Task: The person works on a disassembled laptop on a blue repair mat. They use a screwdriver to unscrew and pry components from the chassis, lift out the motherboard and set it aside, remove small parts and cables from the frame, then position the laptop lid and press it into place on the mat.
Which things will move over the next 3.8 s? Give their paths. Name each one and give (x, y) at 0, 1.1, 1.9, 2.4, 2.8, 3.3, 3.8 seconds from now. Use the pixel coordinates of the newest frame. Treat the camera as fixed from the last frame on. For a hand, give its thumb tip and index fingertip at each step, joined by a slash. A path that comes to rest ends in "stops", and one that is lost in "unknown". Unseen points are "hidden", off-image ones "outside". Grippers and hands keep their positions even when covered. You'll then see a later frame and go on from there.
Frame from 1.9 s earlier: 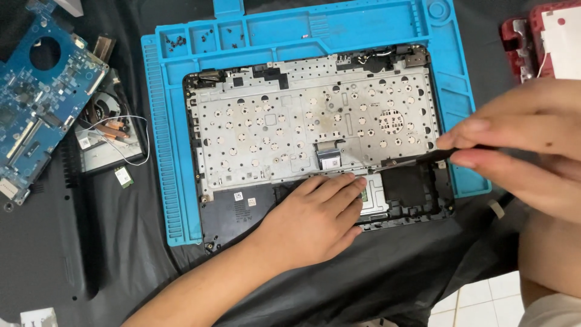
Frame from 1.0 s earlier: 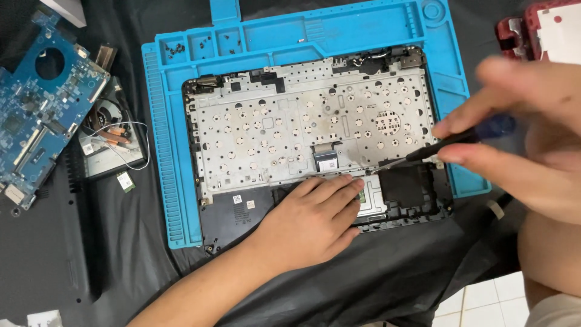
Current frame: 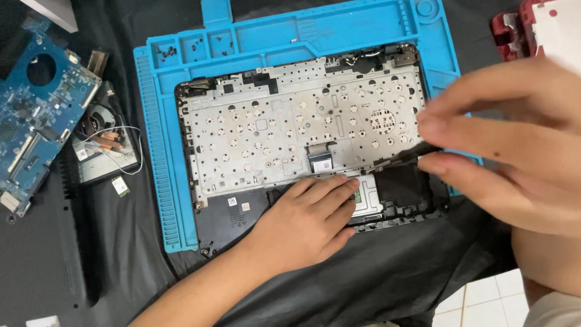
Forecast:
black screwdriver with blue cap: (419, 152) (422, 155) (427, 146) (423, 159) (430, 145) (432, 141) (465, 154)
left hand: (349, 233)/(347, 206) (349, 232)/(347, 205) (348, 234)/(347, 207) (350, 234)/(347, 207) (350, 234)/(347, 207) (350, 238)/(346, 213) (342, 216)/(344, 198)
right hand: (435, 158)/(439, 121) (438, 169)/(430, 132) (447, 159)/(448, 92) (437, 182)/(435, 139) (441, 157)/(469, 73) (443, 153)/(454, 80) (473, 147)/(471, 132)

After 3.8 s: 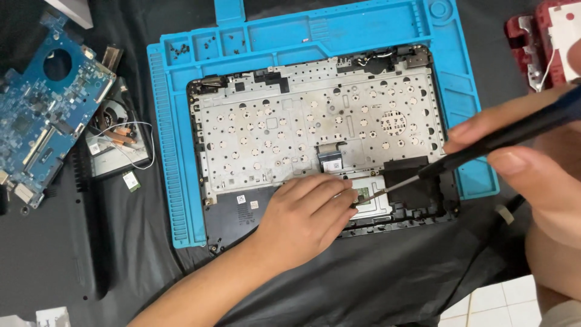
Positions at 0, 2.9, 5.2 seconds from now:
left hand: (351, 212)/(352, 193) (184, 207)/(180, 192) (189, 200)/(178, 192)

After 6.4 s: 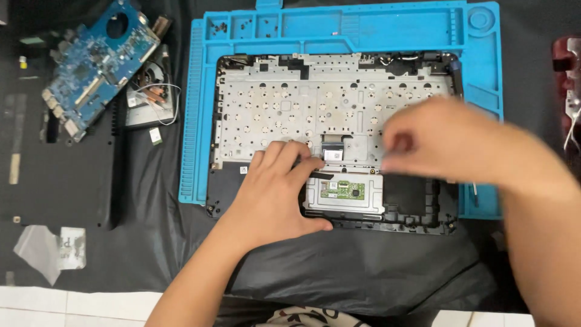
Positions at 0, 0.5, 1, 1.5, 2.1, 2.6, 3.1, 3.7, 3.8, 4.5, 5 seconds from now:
silver touchpad module with green circuit board: (344, 193) (344, 193) (346, 189) (346, 186) (351, 173) (313, 139) (80, 46) (100, 55) stops
left hand: (326, 229)/(320, 166) (328, 227)/(318, 158) (330, 225)/(316, 161) (331, 221)/(312, 159) (321, 183)/(308, 169) (275, 148)/(285, 143) (82, 71)/(92, 71) (142, 99)/(103, 80) (238, 137)/(200, 96) (329, 232)/(323, 209) (330, 239)/(329, 217)
right hand: (389, 155)/(399, 141) (360, 186)/(364, 163) (355, 184)/(357, 161) (348, 173)/(356, 158) (359, 164)/(359, 155) (372, 117)/(377, 111) (373, 122)/(391, 107) (358, 122)/(377, 105) (359, 121)/(378, 106) (350, 158)/(367, 140) (357, 240)/(357, 220)

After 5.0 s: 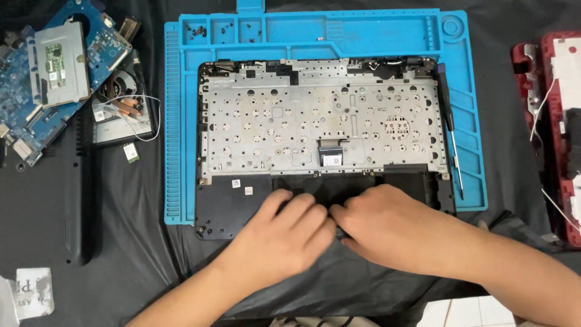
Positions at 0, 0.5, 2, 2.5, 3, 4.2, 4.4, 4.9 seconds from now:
laptop keyboard chassis with metal backplate: (324, 150) (328, 148) hidden (334, 139) (329, 140) (322, 153) (321, 155) (320, 148)
left hand: (324, 246)/(323, 224) (345, 255)/(351, 237) (348, 219)/(359, 166) (321, 201)/(316, 147) (316, 200)/(309, 154) (313, 210)/(296, 193) (321, 225)/(323, 176) (327, 240)/(336, 179)
right hand: (349, 245)/(347, 225) (362, 244)/(337, 215) unknown

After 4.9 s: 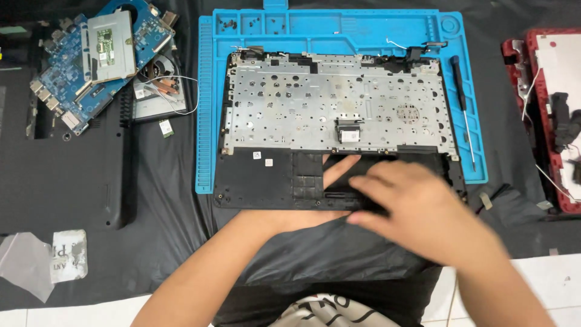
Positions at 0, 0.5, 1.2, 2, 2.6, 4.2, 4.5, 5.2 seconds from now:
laptop keyboard chassis with metal backplate: (340, 130) (340, 128) (342, 127) (343, 140) (378, 192) (27, 199) outside outside
thin white antenna cable: (397, 44) (383, 55) (402, 40) (385, 51) stops
left hand: (347, 214)/(355, 156) (347, 218)/(358, 158) (350, 214)/(359, 155) (345, 212)/(368, 166) (319, 210)/(334, 180) outside/(46, 284) (1, 289)/outside outside
right hand: (354, 221)/(357, 182) (384, 61)/(384, 49) (411, 23)/(416, 23) (393, 222)/(395, 196) (439, 238)/(463, 233) unknown

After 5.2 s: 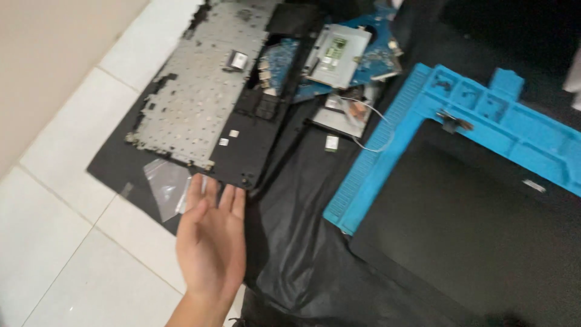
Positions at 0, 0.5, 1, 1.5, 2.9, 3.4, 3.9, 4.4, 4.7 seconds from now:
laptop keyboard chassis with metal backplate: (222, 86) (250, 82) (250, 82) (226, 79) (207, 91) (214, 90) (234, 88) (286, 90) (286, 90)
blue motherboard: (327, 62) (327, 62) (327, 62) (327, 62) (382, 74) (399, 73) (398, 75) (377, 78) (377, 78)
left hand: (204, 199)/(205, 166) (217, 215)/(209, 180) (316, 174)/(293, 127) (271, 135)/(256, 95) (259, 153)/(251, 117) (257, 166)/(256, 129) (257, 176)/(260, 139) (274, 159)/(262, 127) (314, 163)/(296, 127)
right hand: (524, 303)/(544, 294) outside outside outside/(488, 321) (451, 73)/(442, 61) (466, 61)/(474, 48) (454, 72)/(478, 61) outside outside

